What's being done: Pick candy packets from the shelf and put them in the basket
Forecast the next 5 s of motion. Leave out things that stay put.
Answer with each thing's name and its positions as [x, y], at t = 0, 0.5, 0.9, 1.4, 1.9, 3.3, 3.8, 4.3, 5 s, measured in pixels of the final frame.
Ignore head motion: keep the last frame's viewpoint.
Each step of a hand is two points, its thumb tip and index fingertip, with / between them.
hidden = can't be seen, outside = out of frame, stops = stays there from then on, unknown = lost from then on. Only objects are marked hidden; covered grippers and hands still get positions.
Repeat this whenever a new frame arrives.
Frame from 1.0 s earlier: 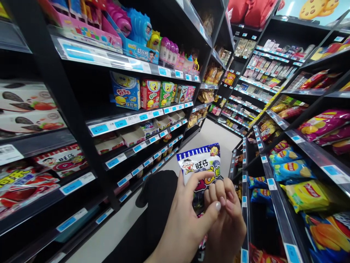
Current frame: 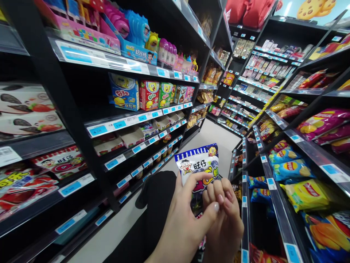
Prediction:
purple blueberry gummy packet: [199, 179] [199, 179] [200, 179] [202, 179] [202, 179] [204, 182] stops
right hand: [228, 201]/[231, 201] [238, 199]/[239, 196] [241, 196]/[241, 198] [242, 198]/[241, 197] [243, 199]/[242, 198] [240, 216]/[242, 212] [239, 222]/[241, 219] [236, 222]/[239, 219] [249, 219]/[246, 215]

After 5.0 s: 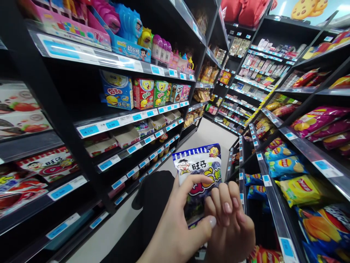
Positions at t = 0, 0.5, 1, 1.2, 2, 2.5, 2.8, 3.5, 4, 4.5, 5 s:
purple blueberry gummy packet: [199, 181] [199, 182] [200, 181] [199, 181] [198, 180] [196, 178] [192, 175] [194, 176] stops
left hand: [210, 217]/[210, 184] [216, 218]/[210, 184] [218, 215]/[211, 184] [218, 214]/[210, 184] [214, 212]/[209, 183] [204, 194]/[203, 174] [199, 186]/[199, 169] [201, 186]/[201, 170] stops
right hand: [242, 217]/[240, 213] [234, 215]/[236, 210] [234, 216]/[237, 212] [234, 217]/[236, 211] [227, 214]/[232, 209] [243, 210]/[244, 205] [242, 211]/[248, 203] [244, 209]/[251, 205] [243, 210]/[248, 205] stops

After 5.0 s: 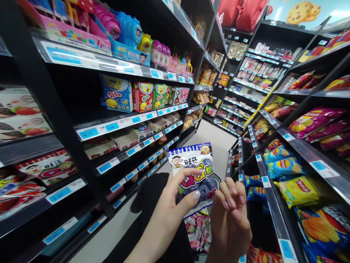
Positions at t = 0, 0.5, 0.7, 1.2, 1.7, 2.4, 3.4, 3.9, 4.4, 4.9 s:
purple blueberry gummy packet: [193, 179] [193, 180] [193, 180] [193, 180] [193, 179] [194, 180] [195, 181] [171, 193] [191, 201] [199, 186]
left hand: [200, 187]/[200, 173] [200, 189]/[201, 174] [201, 189]/[200, 175] [200, 188]/[201, 175] [200, 188]/[201, 176] [200, 189]/[201, 175] [199, 183]/[198, 170] [182, 170]/[193, 179] [182, 168]/[190, 173] [187, 169]/[190, 174]
right hand: [237, 211]/[243, 205] [239, 213]/[243, 206] [236, 209]/[244, 205] [234, 201]/[243, 204] [240, 206]/[245, 209] [244, 208]/[249, 204] [246, 202]/[249, 203] unknown

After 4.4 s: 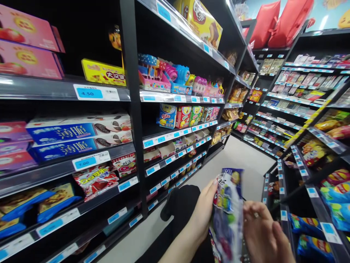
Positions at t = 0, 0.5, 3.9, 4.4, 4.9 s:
purple blueberry gummy packet: [227, 216] [234, 202] hidden hidden hidden
red strawberry gummy packet: hidden hidden hidden [158, 151] [202, 165]
left hand: [219, 180]/[226, 188] [225, 183]/[226, 188] [161, 144]/[157, 142] [162, 148]/[159, 146] [198, 180]/[187, 158]
right hand: [275, 223]/[257, 213] [238, 207]/[236, 194] unknown

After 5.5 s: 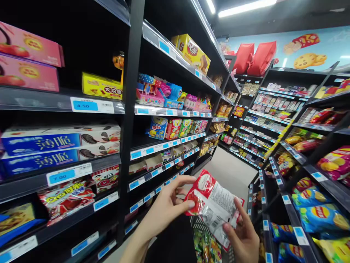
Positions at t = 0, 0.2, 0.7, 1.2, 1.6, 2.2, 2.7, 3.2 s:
red strawberry gummy packet: [213, 207] [210, 213] [214, 219] [216, 217] [214, 217] [222, 216] [225, 201] [214, 202]
left hand: [196, 203]/[197, 184] [196, 214]/[203, 198] [202, 210]/[203, 214] [205, 202]/[201, 201] [204, 197]/[205, 195] [196, 203]/[209, 191] [204, 190]/[206, 198] [198, 184]/[198, 195]
right hand: [226, 220]/[234, 201] [223, 227]/[228, 210] [230, 224]/[230, 227] [235, 216]/[240, 221] [240, 224]/[234, 222] [238, 228]/[235, 219] [238, 213]/[236, 215] [231, 215]/[227, 217]

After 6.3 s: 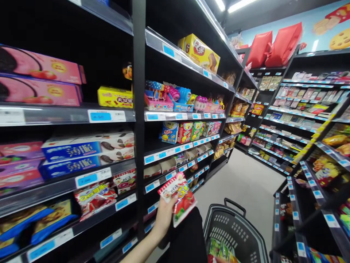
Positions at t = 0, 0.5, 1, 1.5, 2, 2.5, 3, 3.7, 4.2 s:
red strawberry gummy packet: [178, 198] [211, 207] [225, 236] [220, 239] [227, 243] [233, 243] [234, 242] [226, 235] [235, 230]
left hand: [176, 194]/[176, 188] [199, 199]/[213, 189] [210, 250]/[211, 189] [212, 239]/[217, 227] [214, 234]/[214, 237] [220, 228]/[217, 233] [221, 223]/[217, 229] [214, 218]/[209, 219] [211, 219]/[220, 207]

